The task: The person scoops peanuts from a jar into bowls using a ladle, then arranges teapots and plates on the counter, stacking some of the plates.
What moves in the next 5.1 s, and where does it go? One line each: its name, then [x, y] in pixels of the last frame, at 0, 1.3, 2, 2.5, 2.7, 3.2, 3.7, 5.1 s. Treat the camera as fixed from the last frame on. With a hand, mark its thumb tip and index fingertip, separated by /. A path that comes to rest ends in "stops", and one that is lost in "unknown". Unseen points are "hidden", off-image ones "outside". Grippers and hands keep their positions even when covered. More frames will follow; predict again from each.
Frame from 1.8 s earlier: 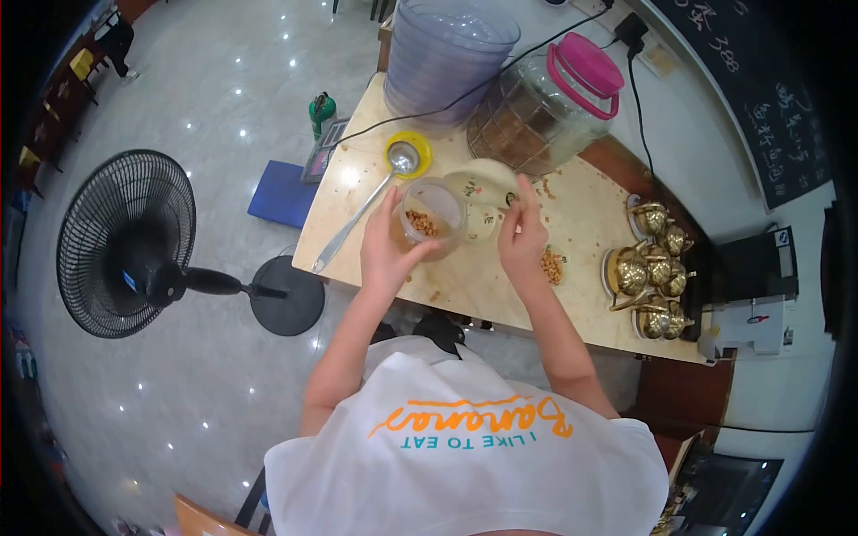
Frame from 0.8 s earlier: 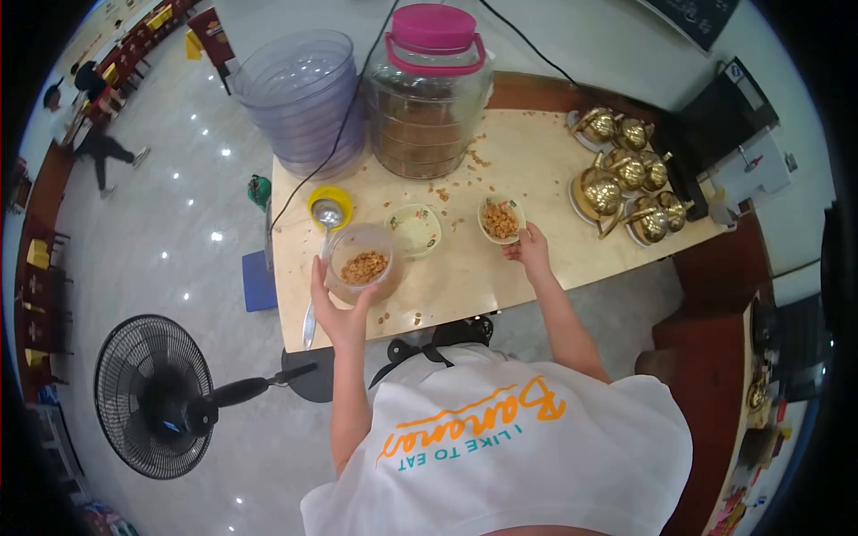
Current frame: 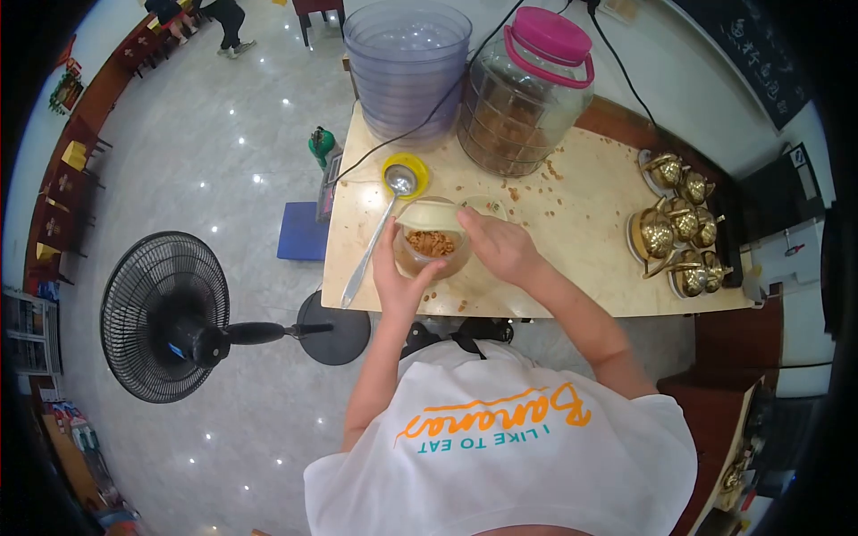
small floral bowl: [433, 216] [484, 217] hidden hidden hidden [488, 218] stops
steel ladle: [378, 230] [384, 222] [385, 221] [364, 220] [338, 231] [343, 237] [353, 236] [429, 234]
yellow jar lid: [405, 176] [405, 176] [396, 175] [434, 154] [443, 166] [435, 232] stops
left hand: [443, 263]/[392, 221] [370, 275]/[357, 272] [377, 272]/[367, 275] [369, 285]/[364, 296] [359, 289]/[358, 305] [364, 304]/[362, 322] [371, 306]/[368, 323] [417, 310]/[404, 326]
right hand: [477, 234]/[465, 206] [500, 197]/[498, 191] [399, 153]/[401, 156] [455, 145]/[455, 129] [470, 156]/[467, 141] [454, 267]/[442, 257] [433, 263]/[432, 220] [428, 267]/[458, 192]

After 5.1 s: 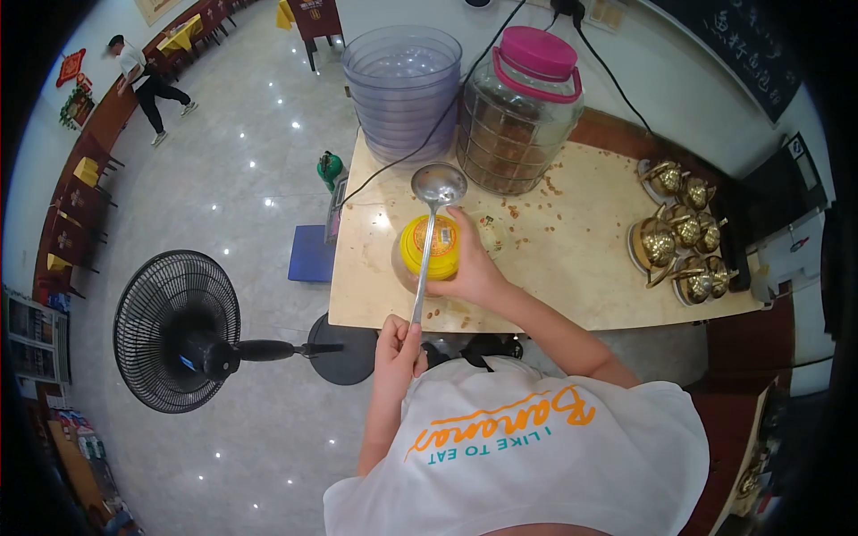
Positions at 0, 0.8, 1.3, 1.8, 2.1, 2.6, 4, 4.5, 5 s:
golden teapot: [656, 243] [656, 243] [656, 243] [656, 243] [656, 243] [661, 247] [598, 247] stops
left hand: [416, 324]/[404, 339] [426, 312]/[420, 303] [409, 318]/[411, 304] [435, 340]/[436, 332] [471, 345]/[467, 332] [509, 339]/[503, 329] [613, 288]/[611, 281] [686, 297]/[679, 289] [702, 277]/[692, 268]
right hand: [426, 284]/[453, 211] [467, 295]/[482, 245] [479, 298]/[482, 276] [530, 293]/[531, 283] [651, 279]/[675, 275] [666, 250]/[663, 257] [655, 278]/[655, 271] [723, 303]/[724, 303] [731, 275]/[730, 266]

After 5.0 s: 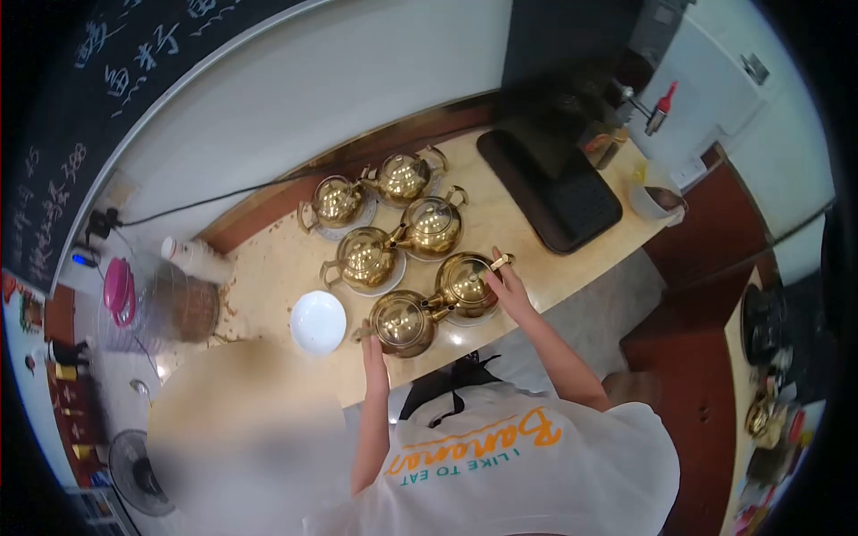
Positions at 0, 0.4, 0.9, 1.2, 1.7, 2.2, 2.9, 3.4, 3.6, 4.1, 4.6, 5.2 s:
golden teapot: [401, 323] [401, 320] [341, 373] [323, 389] [291, 377] stops
golden teapot: [468, 283] [467, 285] [522, 254] [535, 249] [525, 240] [516, 237] stops
golden teapot: [366, 257] [366, 257] [366, 257] [366, 257] [366, 257] [366, 257] [357, 256] [290, 268] [283, 268] [262, 293] stops
golden teapot: [430, 225] [430, 225] [430, 225] [430, 225] [430, 225] [430, 225] [434, 219] [472, 181] [477, 185] stops
golden teapot: [337, 201] [337, 201] [337, 201] [337, 201] [337, 201] [337, 201] [337, 201] [337, 201] [337, 201] [337, 201] [338, 199] [307, 210]
left hand: [379, 335]/[374, 320] [369, 317]/[361, 302] [310, 391]/[308, 380] [301, 415]/[299, 407] [283, 400]/[278, 400] [351, 327]/[337, 315] [316, 245]/[313, 238] [262, 278]/[265, 278] [257, 280]/[260, 280] [293, 271]/[283, 281] [315, 195]/[304, 191] [276, 211]/[274, 210]
right hand: [488, 274]/[495, 251] [481, 256]/[478, 238] [549, 231]/[550, 219] [565, 235]/[571, 227] [542, 241]/[558, 235] [484, 240]/[495, 224] [438, 195]/[440, 185] [479, 161]/[493, 146] [480, 164]/[492, 147] [479, 172]/[490, 161] [402, 156]/[410, 136] [403, 138]/[405, 133]

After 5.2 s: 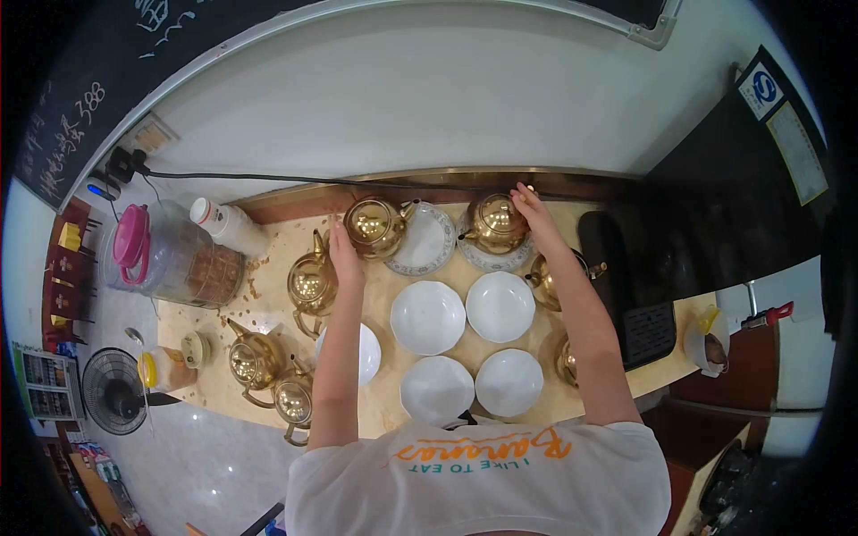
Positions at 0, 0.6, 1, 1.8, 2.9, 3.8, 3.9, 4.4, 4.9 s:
golden teapot: [375, 226] [334, 229] stops
golden teapot: [497, 222] [557, 219] stops
plain white plate: [437, 390] [437, 390] [437, 390] [437, 396] [423, 382] [419, 385] [417, 387] [447, 406] [447, 406]
plain white plate: [509, 382] [509, 382] [509, 382] [509, 380] [509, 377] [509, 376] [508, 377] [508, 377] [504, 355]
left hand: [340, 222]/[337, 213] [313, 228]/[295, 227] [367, 300]/[337, 280] [411, 399]/[398, 380] [396, 363]/[396, 352] [394, 339]/[392, 332] [396, 338]/[390, 330] [391, 345]/[389, 340] [356, 379]/[370, 378]
right hand: [516, 196]/[518, 185] [585, 202]/[587, 197] [584, 214]/[587, 210] [535, 393]/[551, 372] [528, 393]/[545, 367] [529, 393]/[545, 368] [529, 393]/[544, 368] [530, 392]/[541, 370] [528, 371]/[532, 353]

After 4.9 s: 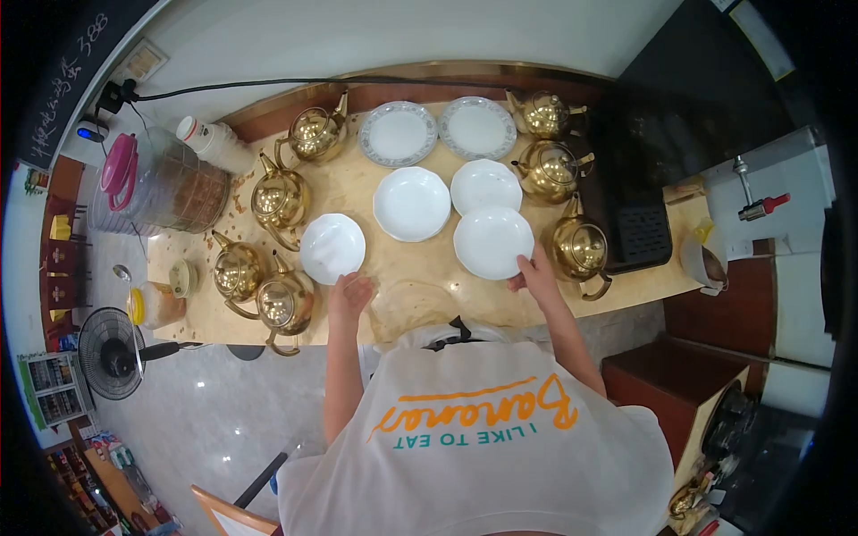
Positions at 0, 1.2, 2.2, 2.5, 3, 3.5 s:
plain white plate: [332, 248] [352, 250] [407, 211] [410, 204] stops
plain white plate: [493, 243] [487, 192] [487, 193] [487, 192] [482, 186] [476, 143]
plain white plate: [485, 186] [486, 196] [486, 196] [487, 196] [482, 190] [476, 147]
left hand: [340, 274]/[355, 274] [352, 274]/[357, 284] [399, 238]/[407, 252] [398, 244]/[406, 255] stops
right hand: [519, 256]/[522, 239] [506, 210]/[511, 202] [505, 211]/[513, 201] [505, 211]/[511, 202] [505, 205]/[505, 199] [493, 161]/[492, 158]

